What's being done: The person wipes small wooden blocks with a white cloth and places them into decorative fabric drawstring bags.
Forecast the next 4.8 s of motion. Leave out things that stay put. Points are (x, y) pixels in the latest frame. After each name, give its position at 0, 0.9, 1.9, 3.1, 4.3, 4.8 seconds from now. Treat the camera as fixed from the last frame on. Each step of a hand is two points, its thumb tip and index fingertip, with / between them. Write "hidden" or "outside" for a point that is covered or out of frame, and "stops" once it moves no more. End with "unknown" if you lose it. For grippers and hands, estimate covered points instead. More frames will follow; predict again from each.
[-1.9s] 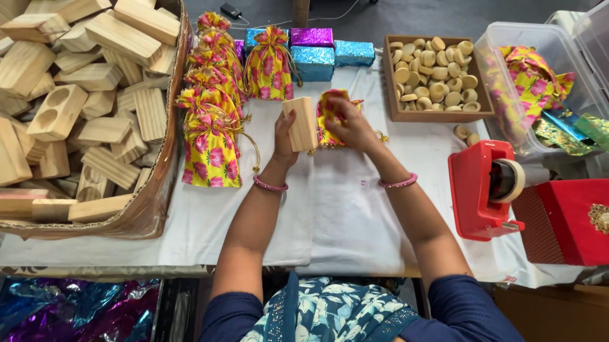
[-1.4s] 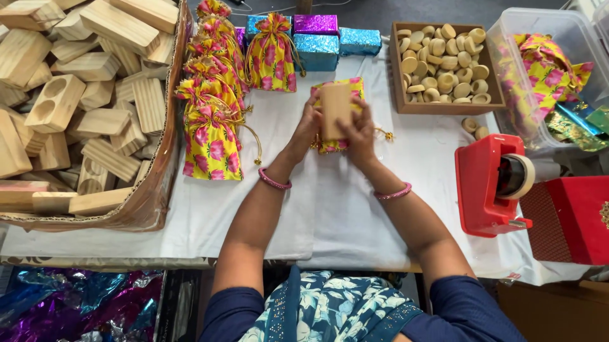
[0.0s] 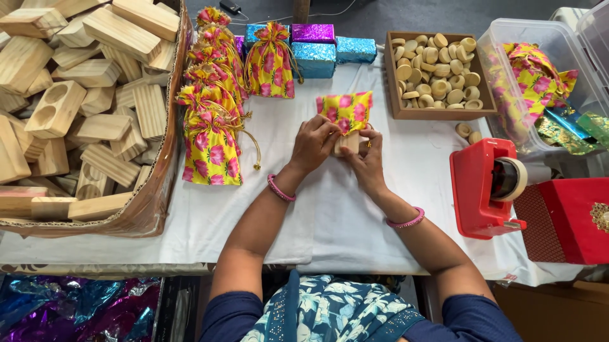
small wooden block: (347, 143) (326, 135) hidden hidden hidden hidden
yellow floral drawstring bag: (344, 111) (331, 96) (336, 111) stops
white wiping cloth: hidden hidden (380, 105) (394, 127) stops
left hand: (338, 133)/(337, 130) (309, 127)/(310, 118) (312, 132)/(316, 123) (267, 113)/(265, 108) (329, 145)/(331, 124) (329, 143)/(332, 129)
right hand: (345, 146)/(361, 132) (334, 127)/(342, 117) (368, 125)/(375, 110) (408, 137)/(410, 131) (353, 140)/(354, 127) (349, 138)/(351, 130)

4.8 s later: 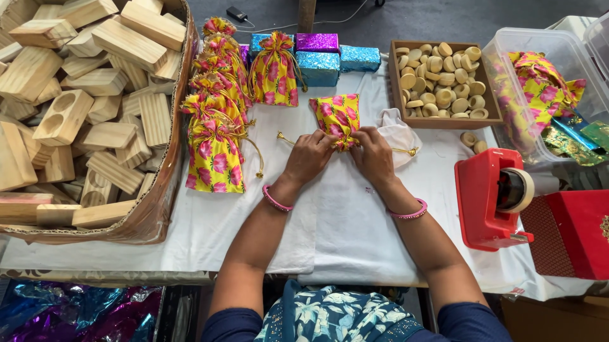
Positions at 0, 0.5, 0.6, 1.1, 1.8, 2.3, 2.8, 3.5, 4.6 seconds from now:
yellow floral drawstring bag: (337, 119) (339, 121) (339, 121) (336, 122) (338, 122) (307, 91) (283, 98) stops
white wiping cloth: (399, 136) (399, 136) (399, 136) (399, 136) (399, 136) hidden hidden (394, 140) (411, 153)
wooden block with swivel lid and round hollows: (62, 118) (62, 118) (62, 118) (62, 118) (62, 118) (62, 118) (62, 118) (62, 118) (71, 109)
left hand: (334, 149)/(336, 135) (319, 138)/(317, 137) (308, 126)/(304, 127) (291, 128)/(289, 119) (337, 141)/(333, 140) (358, 179)/(351, 174) (365, 182)/(356, 177) (362, 176)/(353, 173) (96, 101)/(43, 99)
right hand: (354, 144)/(356, 136) (364, 139)/(367, 138) (370, 138)/(374, 137) (410, 145)/(407, 142) (354, 136)/(352, 137) (325, 84)/(332, 55) (293, 85)/(295, 64) (375, 137)/(384, 126) (383, 140)/(384, 138)

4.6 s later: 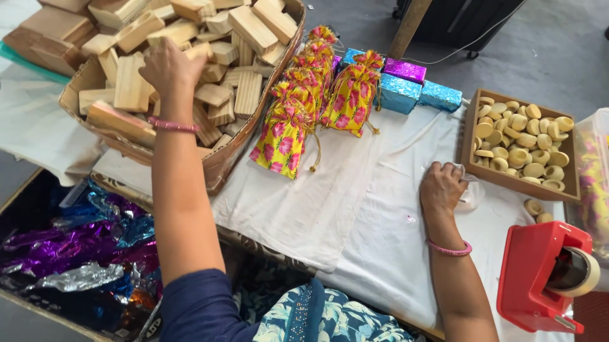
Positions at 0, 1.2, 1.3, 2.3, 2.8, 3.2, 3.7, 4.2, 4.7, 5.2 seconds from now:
white wiping cloth: (461, 188) (422, 126) (393, 153) (417, 151) (390, 151) (422, 133) (410, 167) (392, 152) (391, 159) (382, 159)
wooden block with swivel lid and round hollows: (188, 57) (389, 149) (393, 129) (418, 160) (389, 123) (388, 151) (397, 147) (375, 140) (380, 152) (367, 140)
left hand: (204, 58)/(169, 46) (381, 138)/(399, 139) (365, 130)/(391, 141) (384, 144)/(405, 150) (363, 131)/(384, 136) (384, 145)/(393, 150) (381, 144)/(390, 141) (381, 145)/(395, 139) (383, 149)/(390, 130) (370, 138)/(382, 128)
right hand: (435, 172)/(437, 170) (401, 145)/(404, 127) (376, 169)/(370, 153) (385, 169)/(386, 152) (373, 182)/(363, 168) (406, 163)/(410, 137) (428, 156)/(426, 149) (376, 171)/(388, 146) (387, 169)/(392, 149) (379, 173)/(380, 155)

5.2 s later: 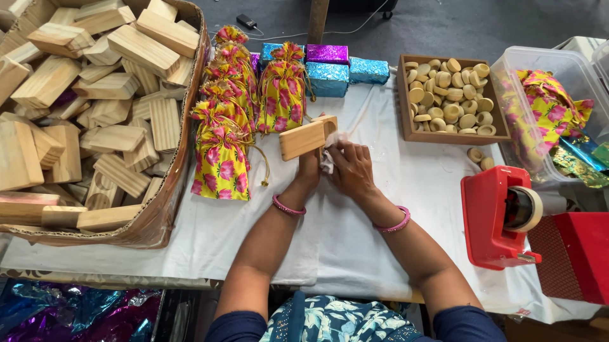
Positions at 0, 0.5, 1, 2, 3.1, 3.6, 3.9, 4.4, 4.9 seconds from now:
white wiping cloth: (330, 154) (346, 142) (349, 141) (356, 157) (330, 160) (324, 157) (345, 151) (342, 145) (339, 153)
wooden block with swivel lid and round hollows: (310, 138) (323, 145) (321, 144) (337, 148) (312, 135) (310, 133) (314, 135) (314, 136) (308, 136)
left hand: (314, 133)/(322, 118) (332, 139)/(341, 127) (331, 137)/(336, 119) (341, 147)/(344, 129) (312, 135)/(323, 131) (309, 133)/(321, 125) (312, 134)/(328, 131) (324, 134)/(339, 128) (307, 135)/(319, 127)
right hand: (333, 166)/(328, 148) (350, 149)/(350, 136) (347, 154)/(344, 143) (354, 142)/(356, 132) (332, 174)/(328, 162) (325, 171)/(323, 156) (346, 162)/(345, 152) (338, 162)/(338, 142) (338, 163)/(338, 151)

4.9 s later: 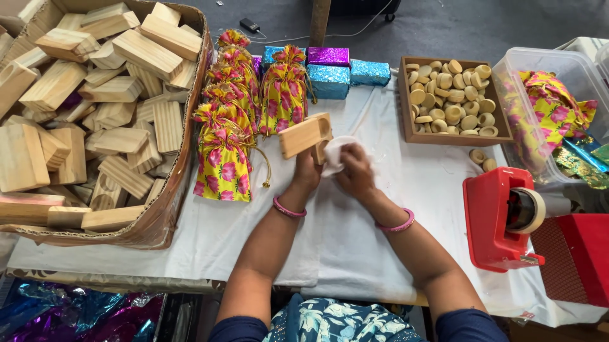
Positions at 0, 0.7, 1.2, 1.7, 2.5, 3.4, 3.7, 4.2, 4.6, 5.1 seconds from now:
white wiping cloth: (338, 154) (350, 146) (359, 136) (335, 145) (351, 139) (361, 133) (352, 142) (348, 143) (345, 144) (340, 145)
wooden block with swivel lid and round hollows: (307, 137) (330, 144) (341, 148) (307, 134) (325, 139) (341, 148) (325, 139) (328, 145) (323, 141) (311, 134)
left hand: (306, 136)/(319, 127) (338, 146)/(343, 139) (341, 150)/(348, 143) (308, 134)/(319, 129) (328, 139)/(339, 133) (344, 149)/(349, 142) (326, 138)/(334, 132) (335, 145)/(341, 135) (329, 140)/(338, 132) (311, 135)/(315, 126)
right hand: (337, 163)/(337, 151) (351, 156)/(348, 139) (353, 146)/(355, 131) (339, 150)/(338, 138) (347, 145)/(351, 130) (361, 149)/(357, 129) (349, 145)/(351, 126) (351, 152)/(349, 139) (347, 154)/(343, 138) (343, 149)/(346, 135)

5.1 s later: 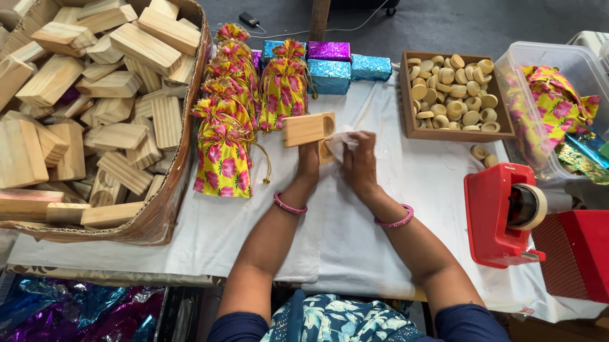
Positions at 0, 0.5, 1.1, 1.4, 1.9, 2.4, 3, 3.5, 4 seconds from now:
white wiping cloth: (342, 143) (350, 137) (357, 139) (350, 137) (339, 145) (339, 153) (338, 154) (320, 146) (346, 134)
wooden block with swivel lid and round hollows: (312, 131) (327, 133) (330, 133) (332, 132) (321, 128) (316, 128) (320, 130) (323, 126) (321, 134)
left hand: (312, 132)/(316, 122) (332, 137)/(341, 138) (333, 137)/(341, 142) (330, 137)/(339, 137) (322, 133)/(331, 132) (315, 133)/(323, 129) (320, 136)/(327, 139) (311, 130)/(311, 114) (326, 141)/(335, 138)
right hand: (345, 146)/(348, 131) (343, 153)/(346, 143) (350, 155)/(346, 148) (341, 150)/(341, 139) (336, 161)/(333, 152) (335, 167)/(332, 161) (337, 163)/(342, 156) (320, 166)/(320, 151) (342, 150)/(341, 139)

